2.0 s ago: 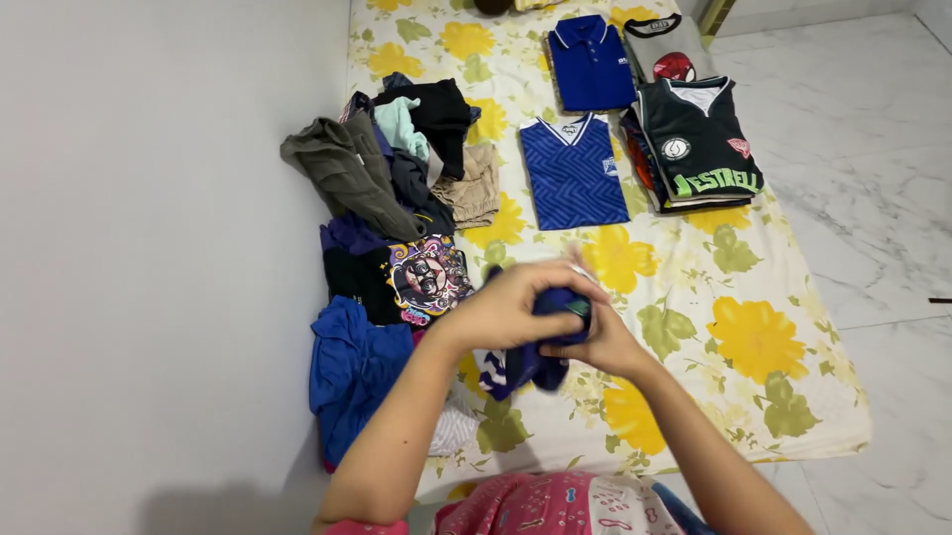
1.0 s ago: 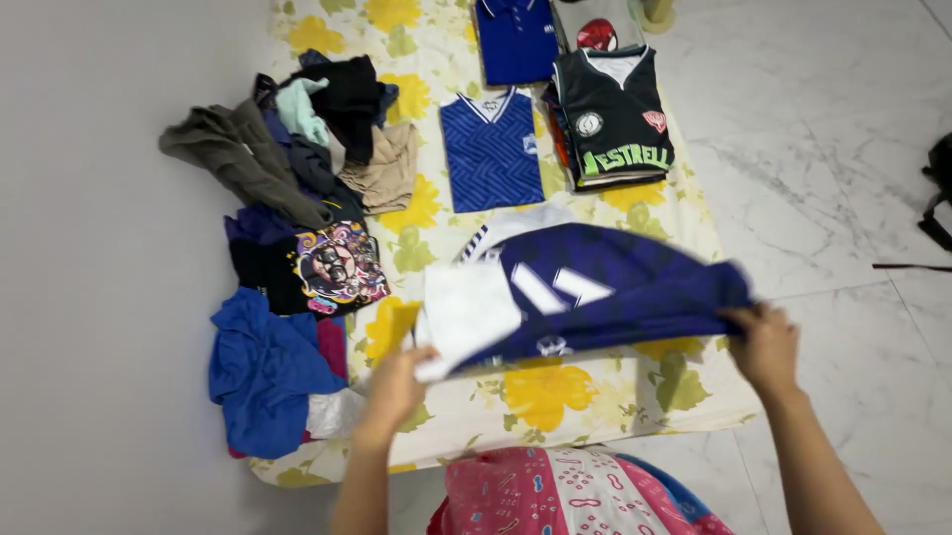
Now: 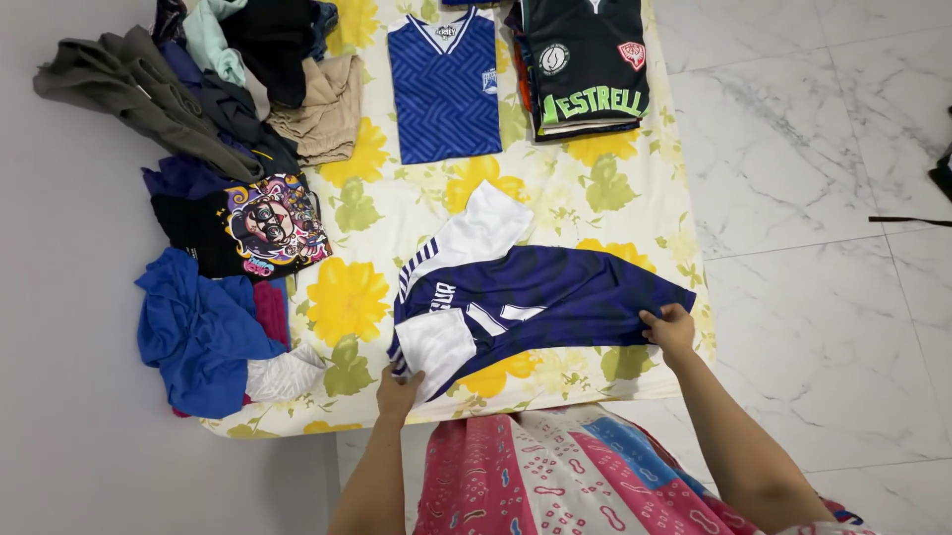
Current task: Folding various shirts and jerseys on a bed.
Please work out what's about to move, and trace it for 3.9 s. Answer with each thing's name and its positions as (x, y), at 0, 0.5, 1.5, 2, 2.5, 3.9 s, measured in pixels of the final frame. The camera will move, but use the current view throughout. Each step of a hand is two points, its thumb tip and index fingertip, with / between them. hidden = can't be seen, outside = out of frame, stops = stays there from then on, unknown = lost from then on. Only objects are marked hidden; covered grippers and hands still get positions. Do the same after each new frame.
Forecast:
navy jersey with white sleeves: (538, 297) (534, 299) (477, 120) (523, 255) (522, 293) (524, 269)
left hand: (424, 373)/(396, 363) (370, 305)/(364, 312) (78, 92)/(77, 74) (406, 396)/(403, 387) (407, 439)/(398, 426) (389, 330)/(389, 323)
right hand: (641, 313)/(657, 314) (711, 261)/(722, 268) (903, 59)/(939, 49) (677, 337)/(686, 333) (674, 392)/(664, 380) (693, 291)/(693, 286)

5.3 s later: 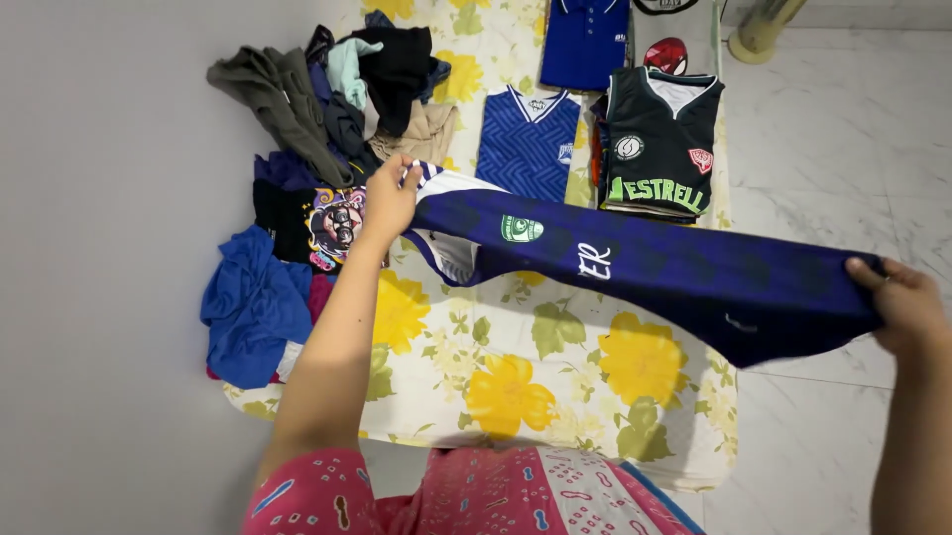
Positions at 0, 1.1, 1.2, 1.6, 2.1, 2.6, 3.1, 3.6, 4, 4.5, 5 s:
navy jersey with white sleeves: (632, 265) (592, 239) (593, 270) (579, 300) (576, 313) (573, 312) (573, 319) (572, 319) (573, 321) (586, 328) (580, 333)
left hand: (418, 167)/(411, 163) (378, 227)/(376, 238) (408, 275)/(401, 283) (420, 341)/(414, 344) (410, 357)/(407, 360) (522, 389)/(518, 354) (453, 376)/(439, 347) (430, 333)/(460, 340) (452, 336)/(446, 325) (479, 231)/(453, 225) (454, 263)/(449, 265)
right hand: (857, 261)/(858, 262) (823, 260)/(820, 264) (793, 304)/(791, 308) (730, 383)/(745, 396) (728, 397)/(740, 404) (541, 387)/(546, 351) (619, 346)/(633, 327) (499, 361)/(483, 350) (609, 371)/(622, 342) (693, 271)/(692, 237) (752, 310)/(748, 300)

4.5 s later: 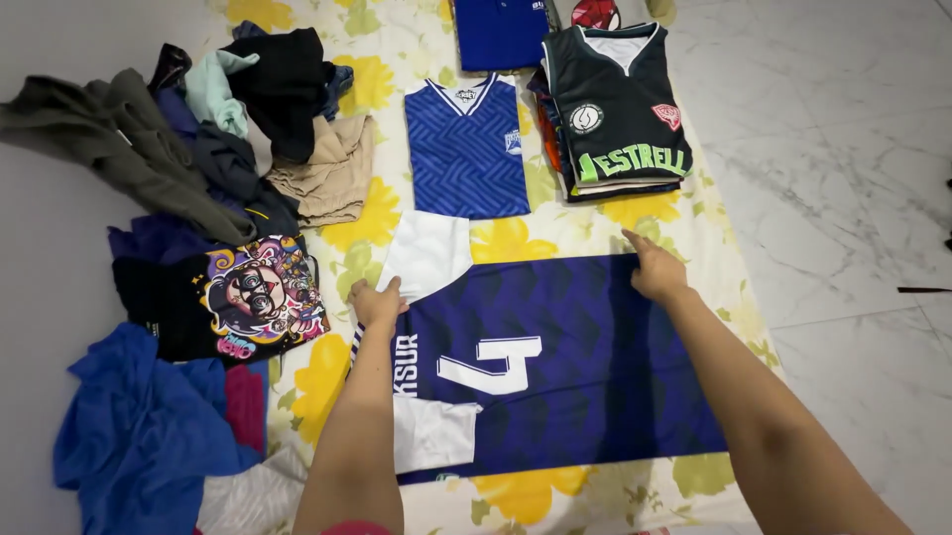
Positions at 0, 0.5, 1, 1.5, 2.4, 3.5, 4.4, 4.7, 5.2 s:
navy jersey with white sleeves: (543, 364) (538, 381) (533, 392) (535, 398) (446, 389) (482, 395) (503, 395) stops
left hand: (396, 281)/(366, 280) (373, 334)/(368, 338) (403, 394)/(381, 387) (480, 403)/(460, 363) (395, 390)/(388, 365) (407, 418)/(431, 406) (479, 495)/(470, 486) (477, 496)/(475, 498) (476, 497)/(475, 503)
right hand: (639, 272)/(629, 235) (710, 306)/(704, 297) (632, 366)/(637, 337) (685, 377)/(711, 355) (526, 382)/(529, 366) (532, 503)/(512, 487) (580, 456)/(585, 452) (587, 447)/(591, 451) (590, 449)/(596, 449)

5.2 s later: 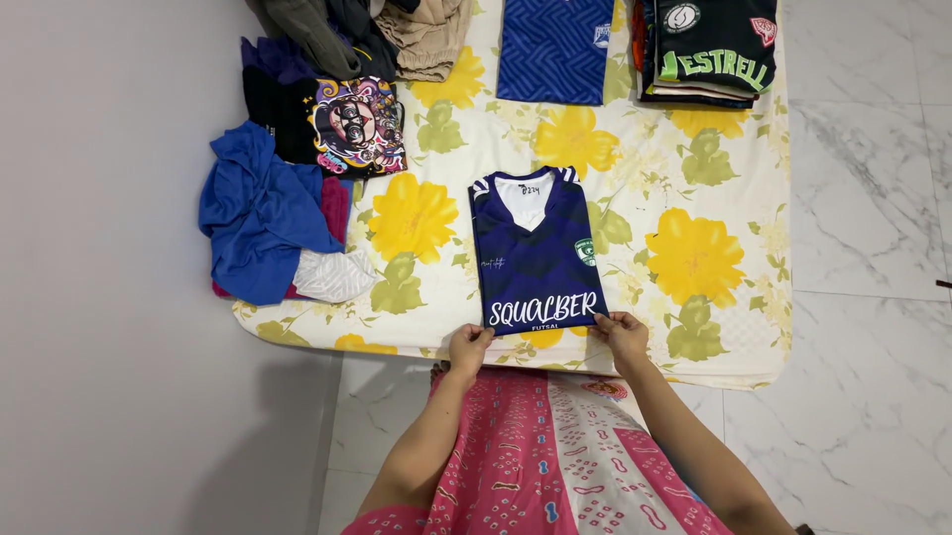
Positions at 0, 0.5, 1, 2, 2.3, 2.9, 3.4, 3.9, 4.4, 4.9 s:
navy jersey with white sleeves: (537, 253) (534, 257) (553, 273) (679, 49) (676, 62) (666, 76) (687, 47) (680, 29) stops
left hand: (491, 329)/(489, 335) (497, 330)/(493, 326) (515, 268)/(541, 274) (656, 27)/(644, 30) (634, 60)/(627, 53) (650, 35)/(634, 11) (734, 99)/(729, 56) (660, 161)/(664, 118) (526, 303)/(526, 264) (416, 268)/(418, 272)
right hand: (599, 314)/(604, 316) (574, 307)/(568, 311) (579, 321)/(584, 300) (695, 89)/(705, 92) (729, 106)/(729, 116) (677, 204)/(702, 188) (675, 209)/(699, 192) (663, 210)/(692, 188) (620, 269)/(641, 242) (546, 292)/(564, 276)

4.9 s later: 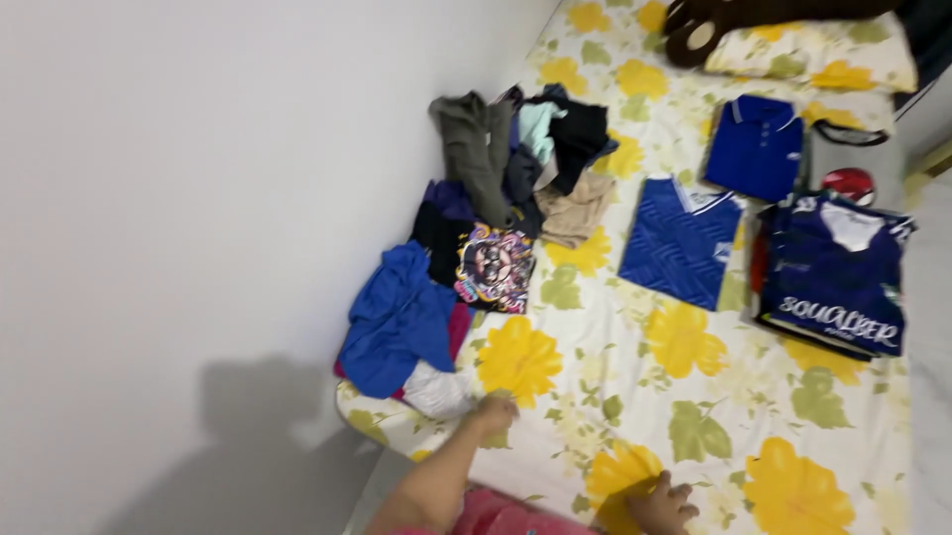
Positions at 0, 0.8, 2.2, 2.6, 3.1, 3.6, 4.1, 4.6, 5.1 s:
black T-shirt with cartoon print: (476, 260) (476, 260) (543, 312) (566, 283) (514, 352) (630, 355) (604, 417) (615, 434) (644, 390)
crumpled bright blue shirt: (396, 321) (447, 320) (571, 445) (460, 329) (412, 290) stops
left hand: (522, 407)/(521, 410) (497, 346)/(490, 353) (546, 374)/(552, 369) (617, 344)/(625, 337) (532, 353)/(542, 360) (505, 236)/(517, 228) (475, 397)/(477, 382) (498, 418)/(489, 391) (548, 287)/(542, 267)
right hand: (642, 480)/(667, 470) (611, 450)/(610, 447) (600, 439)/(617, 443) (474, 342)/(480, 328) (574, 403)/(582, 382) (752, 422)/(755, 418) (602, 502)/(613, 494) (713, 484)/(712, 457) (839, 449)/(846, 446)

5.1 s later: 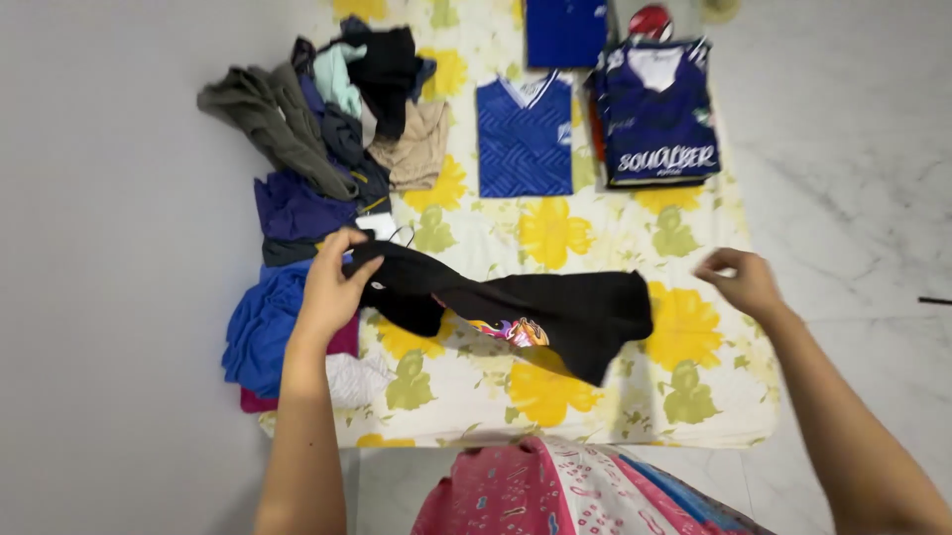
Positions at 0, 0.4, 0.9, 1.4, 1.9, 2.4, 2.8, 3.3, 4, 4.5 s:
black T-shirt with cartoon print: (513, 308) (582, 215) (723, 129) (837, 56) (862, 96) outside (596, 274) (595, 275) (614, 315) (625, 283)
left hand: (379, 260)/(364, 244) (606, 177)/(582, 67) outside outside outside outside (460, 181)/(466, 181) (492, 386)/(481, 393) (476, 436)/(480, 448) (472, 305)/(474, 310)
right hand: (691, 275)/(696, 269) (575, 172)/(569, 143) outside outside outside unknown

